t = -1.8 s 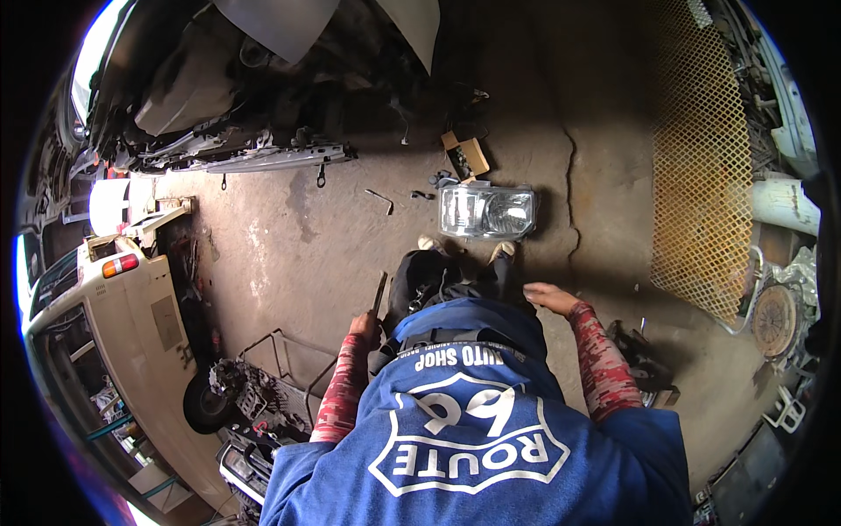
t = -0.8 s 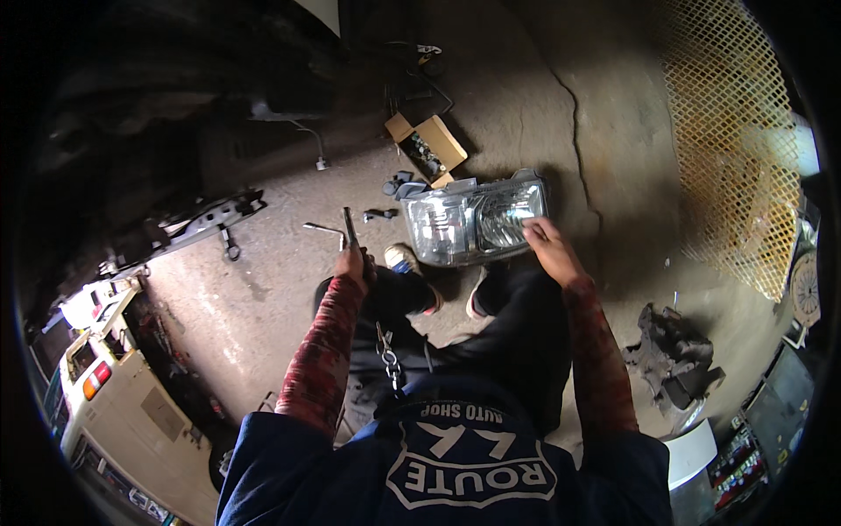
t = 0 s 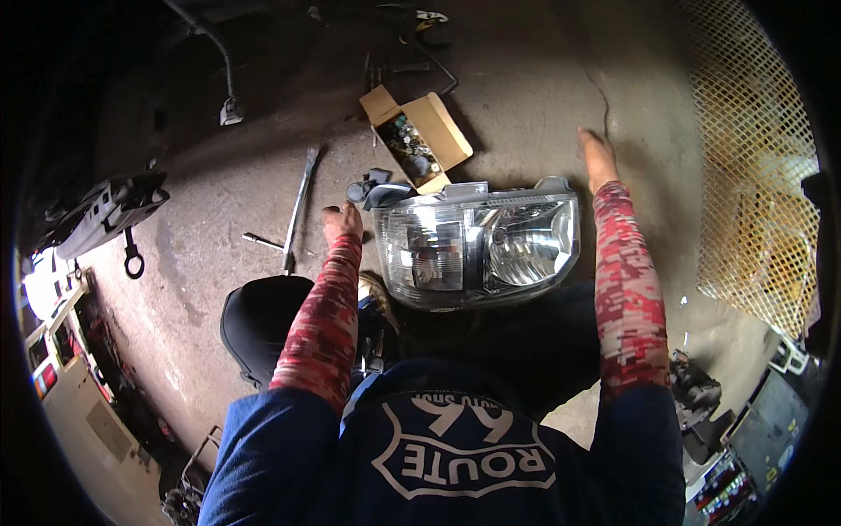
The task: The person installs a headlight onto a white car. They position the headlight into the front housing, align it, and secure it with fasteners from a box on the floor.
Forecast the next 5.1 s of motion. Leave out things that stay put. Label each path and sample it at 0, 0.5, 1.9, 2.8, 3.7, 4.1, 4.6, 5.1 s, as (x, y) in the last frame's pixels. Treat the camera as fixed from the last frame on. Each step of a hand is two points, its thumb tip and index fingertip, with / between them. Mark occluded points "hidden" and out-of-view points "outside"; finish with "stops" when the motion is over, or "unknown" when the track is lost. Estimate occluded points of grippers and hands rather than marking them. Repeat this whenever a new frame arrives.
clear car headlight assembly: (476, 246) (475, 247) (437, 513) hidden (762, 174) (770, 174) (750, 152) (762, 146)
left hand: (348, 203)/(334, 211) (375, 212)/(369, 236) (130, 515)/(167, 473) unknown
right hand: (579, 126)/(581, 128) (574, 176)/(571, 195) (641, 196)/(596, 176) outside/(739, 209) (792, 210)/(763, 154) (802, 218)/(773, 161) (775, 195)/(749, 150) (807, 249)/(776, 160)

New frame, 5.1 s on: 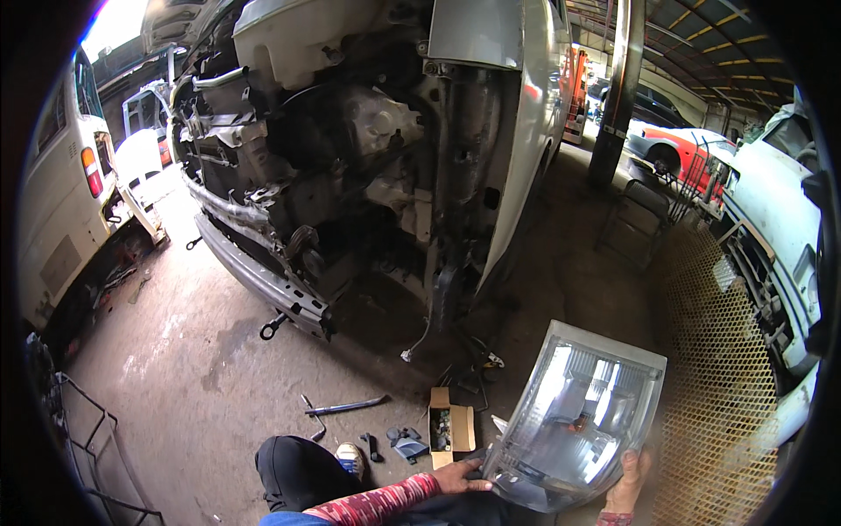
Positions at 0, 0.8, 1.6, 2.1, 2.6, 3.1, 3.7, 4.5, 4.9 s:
clear car headlight assembly: (578, 418) (527, 374) (351, 225) (344, 170) (354, 157) (366, 149) (360, 149) (354, 147) (345, 148)
left hand: (490, 485)/(484, 460) (350, 425)/(392, 403) (179, 270)/(198, 235) (216, 190)/(233, 178) (229, 170)/(246, 163) (239, 157)/(255, 154) (250, 152)/(256, 143) (257, 154)/(259, 142) (254, 149)/(266, 141)
right hand: (633, 454)/(631, 431) (656, 413)/(620, 379) (510, 281)/(460, 256) (495, 229)/(445, 208) (485, 213)/(447, 196) (482, 205)/(443, 189) (489, 208)/(457, 191) (503, 206)/(463, 186) (493, 200)/(464, 185)

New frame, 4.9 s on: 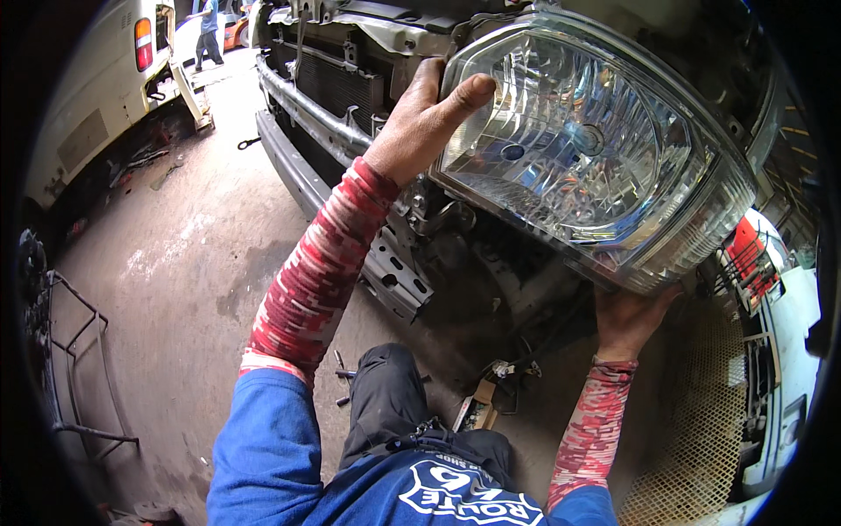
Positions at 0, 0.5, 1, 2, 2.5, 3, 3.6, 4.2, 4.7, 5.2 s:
clear car headlight assembly: (585, 151) (579, 150) (587, 147) (586, 148) (588, 142) (593, 146) (649, 165) (619, 161) (581, 147) (603, 157)
left hand: (487, 86)/(468, 72) (473, 86)/(456, 62) (490, 96)/(461, 69) (432, 122)/(434, 118) (415, 105)/(429, 114) (441, 115)/(428, 112) (442, 84)/(448, 94) (461, 89)/(465, 111) (434, 94)/(444, 117) (394, 99)/(409, 93)
right hand: (682, 288)/(649, 243) (677, 288)/(645, 243) (679, 283)/(651, 240) (715, 263)/(692, 240) (717, 262)/(699, 249) (715, 269)/(698, 247) (720, 278)/(720, 262) (726, 291)/(711, 265) (675, 269)/(730, 242) (667, 253)/(733, 222)

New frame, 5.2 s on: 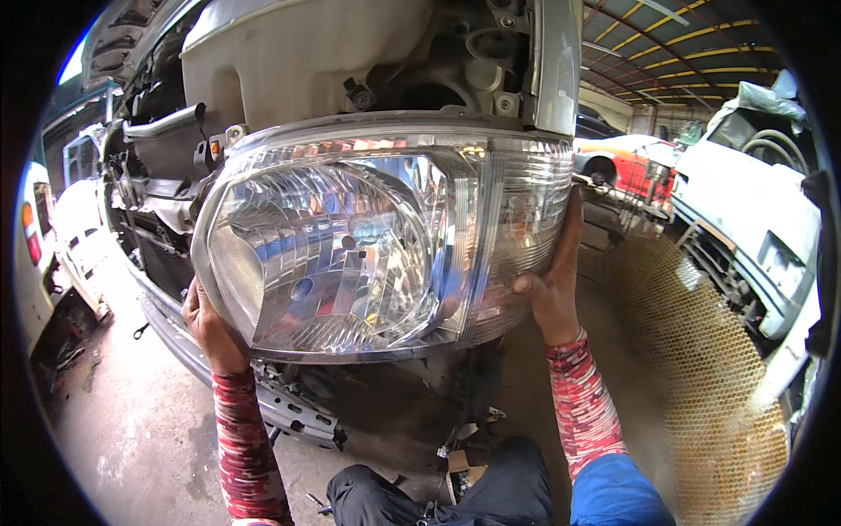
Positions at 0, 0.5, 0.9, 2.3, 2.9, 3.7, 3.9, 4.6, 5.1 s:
clear car headlight assembly: (388, 237) (440, 224) (457, 223) (421, 244) (440, 232) (485, 211) (490, 210) (506, 209) (490, 211)
left hand: (201, 278)/(215, 262) (183, 205)/(176, 168) (243, 181)/(218, 144) (209, 211)/(191, 169) (235, 174)/(218, 146) (467, 52)/(416, 27) (475, 49)/(417, 37) (516, 76)/(438, 64) (623, 48)/outside
right hand: (504, 288)/(578, 192) (478, 293)/(573, 194) (477, 286)/(576, 190) (491, 315)/(497, 272) (486, 318)/(501, 272) (500, 303)/(494, 274) (509, 307)/(500, 283) (531, 254)/(509, 245) (528, 247)/(511, 241)

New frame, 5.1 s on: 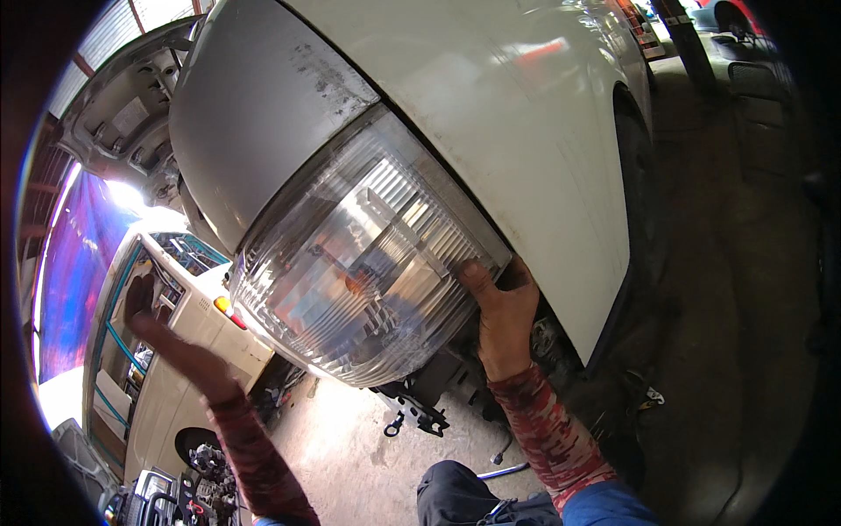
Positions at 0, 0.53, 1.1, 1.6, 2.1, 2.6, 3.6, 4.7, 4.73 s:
clear car headlight assembly: (368, 256) (373, 258) (370, 264) (371, 284) (363, 281) (368, 256) (383, 223) stops
left hand: (140, 284)/(148, 252) (222, 233)/(224, 235) (241, 216)/(219, 193) (262, 202)/(276, 169) (273, 209)/(267, 177) (217, 242)/(211, 223) (122, 350)/(133, 347) (165, 348)/(157, 334) (141, 370)/(140, 358)
right hand: (464, 261)/(482, 241) (470, 264)/(491, 242) (449, 361)/(458, 345) (436, 378)/(448, 358) (442, 381)/(457, 356) (473, 452)/(468, 426) (314, 289)/(273, 227) (319, 279)/(280, 225) (318, 278)/(280, 224)

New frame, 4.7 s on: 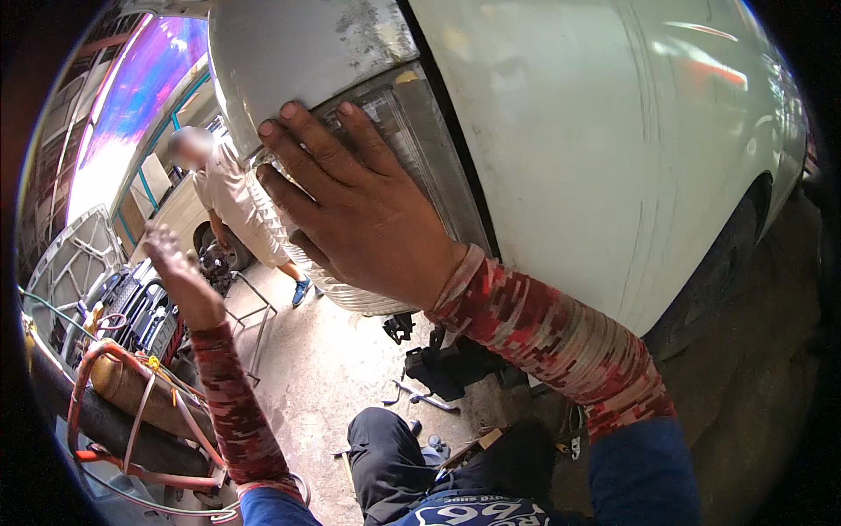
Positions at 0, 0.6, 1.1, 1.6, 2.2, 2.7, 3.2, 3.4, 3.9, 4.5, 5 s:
clear car headlight assembly: (374, 200) (377, 187) (381, 190) (379, 191) (369, 198) (353, 220) (344, 221) (351, 221) (304, 239) (320, 226) (355, 216)
left hand: (153, 241)/(160, 215) (224, 152)/(242, 131) (225, 107)/(254, 98) (228, 109)/(256, 105) (237, 111)/(267, 108) (229, 127)/(261, 123) (224, 134)/(246, 127) (223, 137)/(244, 126) (181, 195)/(211, 162) (177, 165)/(220, 135) (203, 131)/(253, 115)
right hand: (295, 229)/(274, 171) (300, 223)/(281, 172) (334, 264)/(316, 232) (346, 272)/(327, 238) (324, 208)/(319, 155) (380, 139)/(429, 53) (364, 127)/(432, 42) (316, 184)/(314, 85) (290, 211)/(268, 123) (293, 197)/(274, 98) (295, 196)/(278, 104)

